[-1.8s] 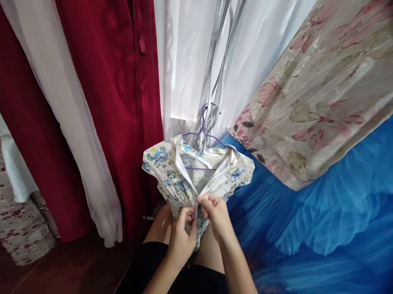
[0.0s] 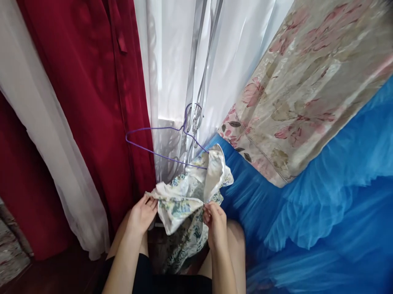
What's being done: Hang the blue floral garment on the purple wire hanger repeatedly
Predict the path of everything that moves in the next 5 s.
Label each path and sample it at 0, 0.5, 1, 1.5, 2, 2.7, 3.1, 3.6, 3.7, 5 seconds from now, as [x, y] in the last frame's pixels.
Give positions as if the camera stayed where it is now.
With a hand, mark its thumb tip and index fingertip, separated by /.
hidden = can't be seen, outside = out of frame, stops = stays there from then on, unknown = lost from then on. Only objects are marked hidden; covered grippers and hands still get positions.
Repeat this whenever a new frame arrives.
blue floral garment: [190, 206] [192, 235] [213, 267] [205, 192] [185, 198] [185, 193] [187, 198] [189, 189] [184, 190] [172, 200]
purple wire hanger: [179, 145] [179, 145] [179, 145] [179, 145] [179, 145] [179, 145] [186, 140] [180, 132] [168, 132] [186, 148]
left hand: [149, 194]/[148, 194] [204, 219]/[208, 219] [186, 263]/[178, 258] [178, 198]/[170, 199] [143, 182]/[139, 184] [153, 136]/[147, 129] [163, 142]/[166, 140] [167, 137]/[158, 146] [160, 132]/[148, 142] [159, 204]/[156, 194]
right hand: [206, 203]/[209, 214] [186, 234]/[185, 238] [232, 275]/[224, 260] [232, 153]/[235, 154] [218, 158]/[213, 159] [223, 152]/[212, 157] [245, 150]/[236, 153] [249, 130]/[231, 133] [237, 145]/[215, 141] [223, 181]/[225, 150]

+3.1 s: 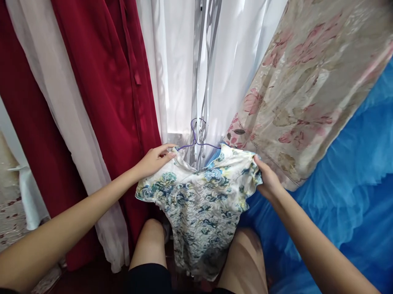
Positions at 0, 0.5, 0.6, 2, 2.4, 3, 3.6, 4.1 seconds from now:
blue floral garment: [200, 204] [201, 196] [197, 197] [187, 207] [192, 207] [197, 209] [202, 201] [203, 198]
purple wire hanger: [195, 152] [191, 145] [181, 146] [194, 157] [197, 158] [206, 153] stops
left hand: [175, 154]/[178, 152] [178, 149]/[170, 158] [172, 146]/[162, 155] [175, 211]/[171, 203] [178, 223]/[174, 213] [185, 232]/[176, 221] [207, 233]/[213, 225] [201, 237]/[208, 232]
right hand: [251, 157]/[243, 159] [251, 139]/[236, 142] [240, 154]/[221, 151] [232, 187]/[231, 158] [240, 198]/[255, 187] [205, 210]/[207, 227] [211, 202]/[209, 216] [210, 154]/[210, 164]

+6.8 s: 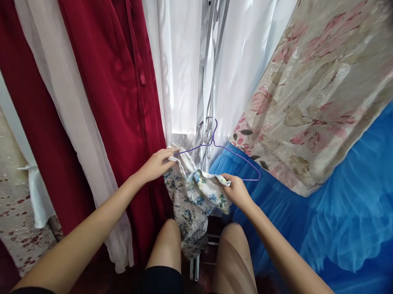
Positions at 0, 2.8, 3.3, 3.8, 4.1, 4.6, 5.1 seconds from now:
blue floral garment: [193, 196] hidden hidden [187, 213] [188, 209] [196, 203] [198, 206]
purple wire hanger: [212, 157] hidden hidden [202, 156] stops

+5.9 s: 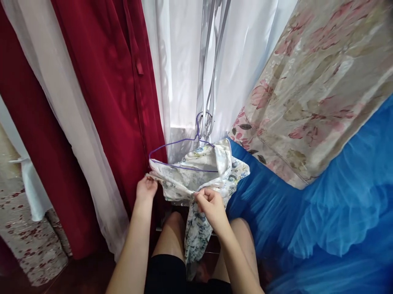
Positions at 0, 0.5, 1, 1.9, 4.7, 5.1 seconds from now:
blue floral garment: [200, 188] [208, 235] [241, 248] [201, 200] [203, 200] [204, 212]
purple wire hanger: [195, 152] [195, 152] [195, 152] [195, 152] [223, 145] [210, 152]
right hand: [195, 193]/[200, 203] [220, 221]/[211, 220] [259, 230]/[257, 222] [234, 161]/[233, 162] [250, 178]/[254, 155] [250, 187]/[253, 161]

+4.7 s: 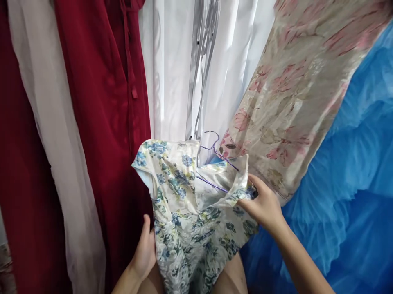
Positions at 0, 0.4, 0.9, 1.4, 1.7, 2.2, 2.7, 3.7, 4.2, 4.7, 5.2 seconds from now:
blue floral garment: [193, 220] [194, 234] [189, 227] [185, 226] [197, 218] [198, 219] [198, 210] [196, 215] [202, 218] [217, 219] [228, 280]
purple wire hanger: [212, 163] [201, 171] [206, 170] stops
right hand: [238, 195]/[240, 173] [239, 204]/[240, 179] [210, 249]/[210, 265] [204, 252]/[208, 270] [199, 258]/[206, 275] [207, 246]/[209, 264] [207, 170]/[206, 177] [195, 189]/[198, 194] [198, 215]/[204, 223] [216, 249]/[215, 238] [226, 268]/[219, 264]

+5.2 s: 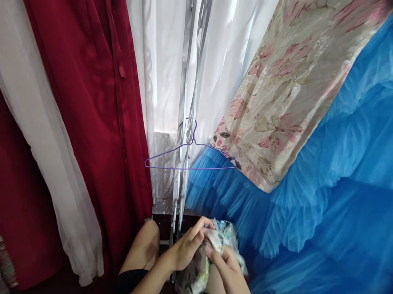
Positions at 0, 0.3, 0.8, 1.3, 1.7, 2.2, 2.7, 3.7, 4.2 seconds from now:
blue floral garment: [209, 257] [201, 263] [179, 230] [168, 201] [187, 204] [194, 206] [179, 207] hidden hidden
left hand: [205, 234]/[214, 235] [186, 264]/[175, 257] [136, 194]/[136, 194] [152, 162]/[153, 160] [164, 155]/[166, 152] [140, 157]/[141, 159] [129, 167]/[133, 160] unknown

